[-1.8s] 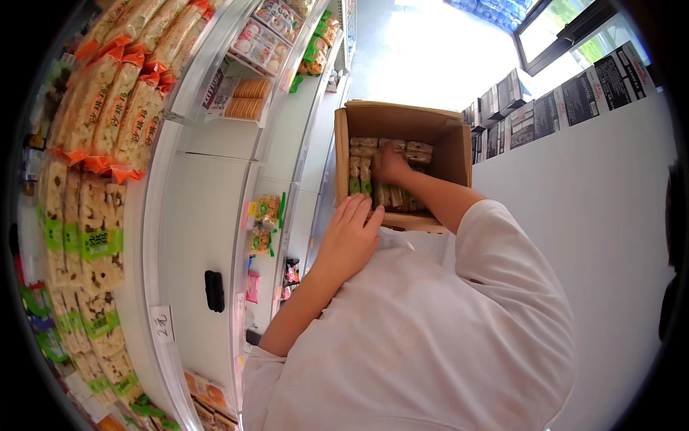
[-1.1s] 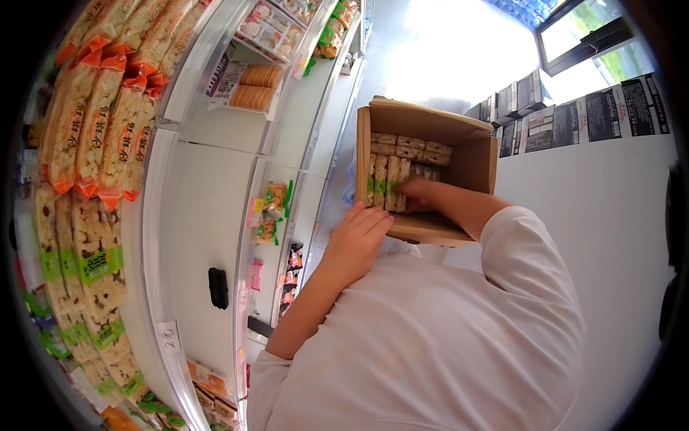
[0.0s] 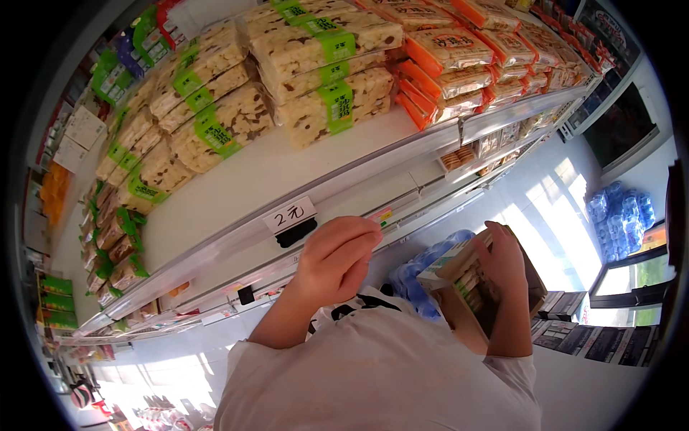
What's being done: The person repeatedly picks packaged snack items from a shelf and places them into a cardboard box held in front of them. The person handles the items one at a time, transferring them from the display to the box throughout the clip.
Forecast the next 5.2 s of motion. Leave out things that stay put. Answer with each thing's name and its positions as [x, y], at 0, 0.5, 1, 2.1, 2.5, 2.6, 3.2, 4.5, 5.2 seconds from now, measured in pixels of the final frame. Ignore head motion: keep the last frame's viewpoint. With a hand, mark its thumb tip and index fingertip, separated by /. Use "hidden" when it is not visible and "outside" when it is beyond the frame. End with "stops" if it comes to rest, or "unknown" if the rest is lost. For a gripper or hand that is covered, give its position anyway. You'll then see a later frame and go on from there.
pair of green-label sachima packs: [336, 105] [336, 105] [336, 105] [341, 53] [336, 50] [333, 50] [305, 79] [452, 315] [471, 313]
left hand: [365, 250]/[379, 238] [181, 210]/[172, 187] [255, 185]/[244, 139] [331, 87]/[291, 31] [318, 80]/[286, 35] [314, 79]/[282, 33] [298, 149]/[273, 96] [466, 307]/[482, 265] [489, 288]/[486, 289]
right hand: [476, 242]/[483, 232] [340, 213]/[328, 197] [347, 107]/[344, 70] [362, 108]/[364, 72] [364, 111]/[361, 86] [365, 113]/[361, 88] [356, 144]/[348, 109] [480, 305]/[464, 286] [477, 325]/[507, 302]

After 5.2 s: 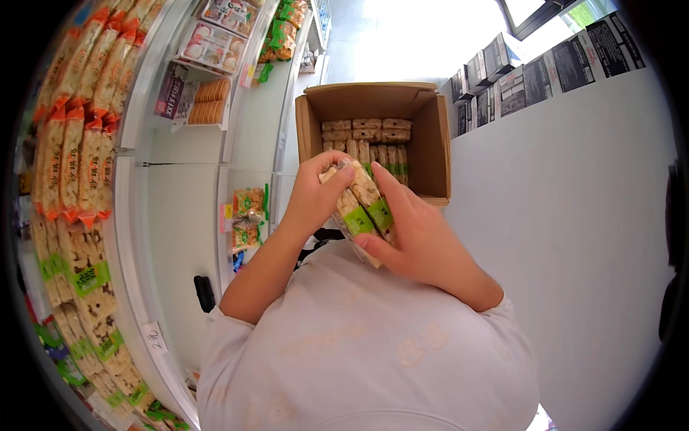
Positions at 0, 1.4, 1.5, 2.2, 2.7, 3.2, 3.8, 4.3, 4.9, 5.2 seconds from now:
pair of green-label sachima packs: [362, 210] [397, 168] [396, 169] [392, 169] [390, 166] hidden hidden hidden hidden hidden
pair of green-label sachima packs: [86, 275] [86, 275] [86, 275] [86, 275] [86, 275] [86, 275] [81, 274] [83, 273] [72, 312] [175, 200]
left hand: [350, 169]/[353, 168] [360, 209]/[356, 208] [361, 211]/[357, 209] [364, 213]/[358, 210] [360, 212]/[357, 203] [204, 255]/[184, 250] [103, 284]/[80, 292] [107, 280]/[80, 286] [96, 322]/[83, 341] [185, 246]/[154, 233]
right hand: [364, 231]/[376, 168] [379, 157]/[391, 152] [375, 161]/[390, 164] [381, 147]/[380, 169] [374, 148]/[390, 158] [275, 160]/[279, 148] [197, 284]/[176, 289] [226, 277]/[207, 279] [265, 244]/[249, 241] [273, 231]/[249, 168]

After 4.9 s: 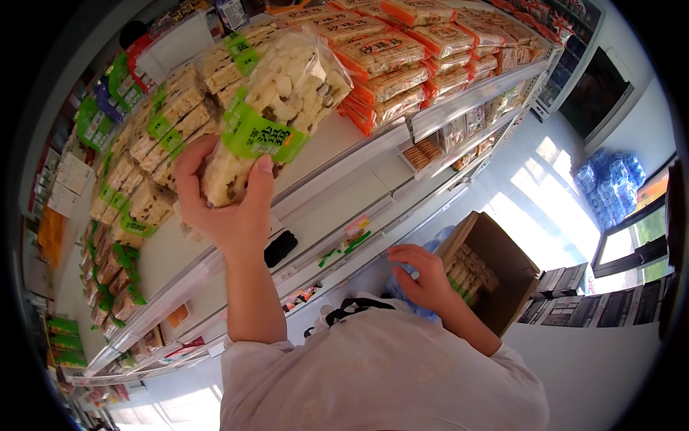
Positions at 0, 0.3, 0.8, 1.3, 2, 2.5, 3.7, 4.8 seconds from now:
pair of green-label sachima packs: [274, 121] [442, 200] [465, 289] [467, 298] [475, 301] [467, 301] [466, 308] [464, 311]
left hand: [266, 157]/[218, 141] [418, 224]/[394, 191] [468, 271]/[463, 240] [468, 299]/[471, 258] [483, 295]/[477, 300] [473, 307]/[460, 281] [468, 308]/[476, 307] [484, 295]/[485, 291]
right hand: [396, 270]/[392, 258] [437, 269]/[457, 226] [473, 290]/[477, 272] [472, 294]/[469, 287] [501, 305]/[522, 299] [493, 312]/[512, 305] stops

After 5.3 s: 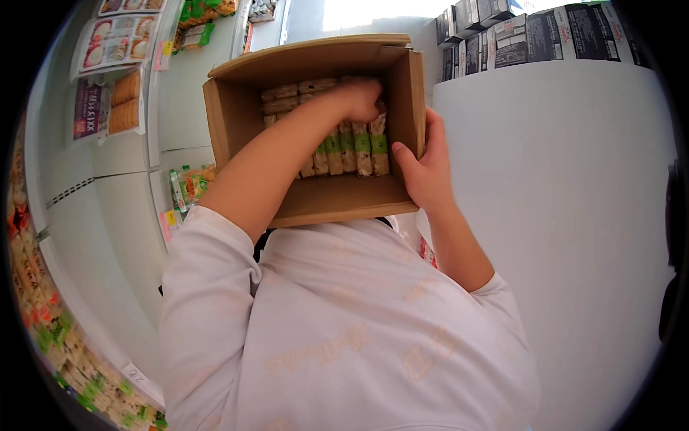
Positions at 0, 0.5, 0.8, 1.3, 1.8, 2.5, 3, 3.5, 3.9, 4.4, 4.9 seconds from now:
pair of green-label sachima packs: [371, 142] [373, 144] [371, 141] [370, 143] [373, 144] [361, 116] hidden hidden hidden hidden hidden
green-label raisin sachima pack: hidden hidden hidden hidden hidden [118, 380] [118, 380] [118, 380] [118, 373] [108, 369] [99, 363]
left hand: [383, 111]/[378, 102] [375, 119]/[377, 108] [374, 110]/[376, 98] [371, 123]/[373, 97] [380, 136]/[378, 95] [380, 175]/[373, 145] [182, 307]/[161, 293] [163, 410]/[152, 410] [145, 387]/[136, 391] [146, 390]/[136, 408] [143, 385]/[133, 395]
right hand: [400, 144]/[417, 105] [401, 143]/[417, 103] [398, 141]/[416, 102] [395, 143]/[413, 103] [400, 140]/[416, 101] [405, 134]/[421, 97] [288, 163]/[266, 120] [151, 356]/[140, 363] [108, 347]/[87, 341] [100, 364]/[83, 352] [97, 355]/[86, 371]

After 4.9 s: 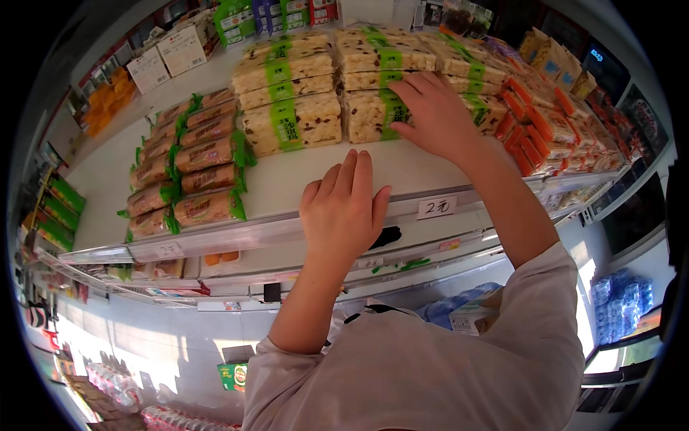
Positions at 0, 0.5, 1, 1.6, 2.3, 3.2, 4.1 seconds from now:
green-label raisin sachima pack: [390, 115] [393, 114] [396, 114] [425, 152] [472, 269] [490, 308] [506, 322]
green-label raisin sachima pack: [382, 94] [383, 94] [391, 96] [425, 116] [448, 251] [498, 284] [504, 309]
left hand: [381, 186]/[363, 151] [386, 189]/[367, 168] [386, 189]/[367, 177] [383, 190]/[367, 173] [438, 291]/[438, 236] [484, 327]/[497, 297] [502, 321]/[517, 308]
right hand: [399, 123]/[393, 87] [400, 131]/[392, 85] [402, 133]/[394, 84] [435, 160]/[457, 102] [481, 276]/[466, 241] [539, 306]/[536, 298] [511, 308]/[520, 301]

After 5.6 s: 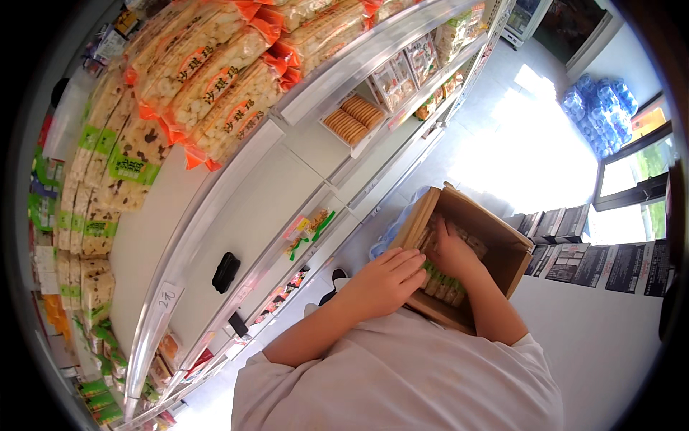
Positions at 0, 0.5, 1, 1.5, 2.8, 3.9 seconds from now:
green-label raisin sachima pack: [433, 250] hidden hidden hidden hidden [415, 249]
green-label raisin sachima pack: [424, 244] hidden hidden hidden hidden [436, 263]
green-label sachima pack: [135, 167] [135, 167] [139, 164] [146, 157] [332, 258] [425, 258]
green-label sachima pack: hidden hidden [118, 156] [124, 148] [281, 271] [415, 260]
left hand: [410, 282]/[417, 270] [162, 296]/[148, 284] [147, 275]/[131, 264] [153, 275]/[137, 267] [287, 319]/[281, 232] [388, 279]/[413, 245]
right hand: [430, 252]/[437, 222] [331, 247]/[314, 222] [144, 177]/[115, 155] [161, 173]/[116, 158] [333, 299]/[356, 208] [420, 273]/[429, 252]

